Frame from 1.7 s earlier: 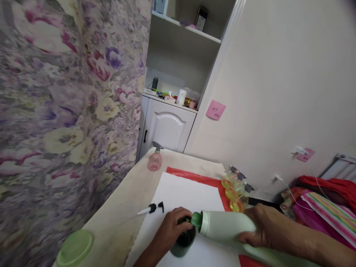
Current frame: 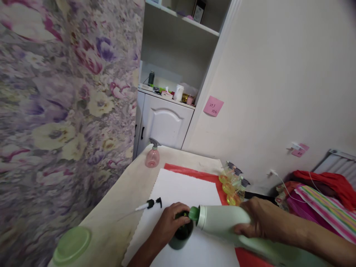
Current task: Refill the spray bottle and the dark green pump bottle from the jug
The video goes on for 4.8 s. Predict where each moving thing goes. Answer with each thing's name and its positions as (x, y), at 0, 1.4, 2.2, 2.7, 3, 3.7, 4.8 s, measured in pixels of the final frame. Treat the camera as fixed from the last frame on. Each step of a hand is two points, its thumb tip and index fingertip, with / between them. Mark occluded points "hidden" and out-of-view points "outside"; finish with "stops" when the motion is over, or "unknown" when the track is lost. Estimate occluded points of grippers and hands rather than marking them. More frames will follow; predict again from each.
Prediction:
pale green detergent jug: (238, 230) (241, 231) (242, 231) (242, 234) (238, 241) (206, 185) (191, 176)
left hand: (189, 220)/(193, 215) (189, 219)/(194, 214) (189, 221)/(194, 215) (189, 220)/(193, 215) (188, 220)/(193, 215) (186, 226)/(191, 214) (185, 226)/(187, 210)
right hand: (235, 230)/(247, 224) (236, 229)/(249, 224) (236, 228)/(248, 224) (236, 231)/(248, 228) (237, 239)/(245, 242) (220, 177)/(223, 192) (189, 231)/(186, 214)

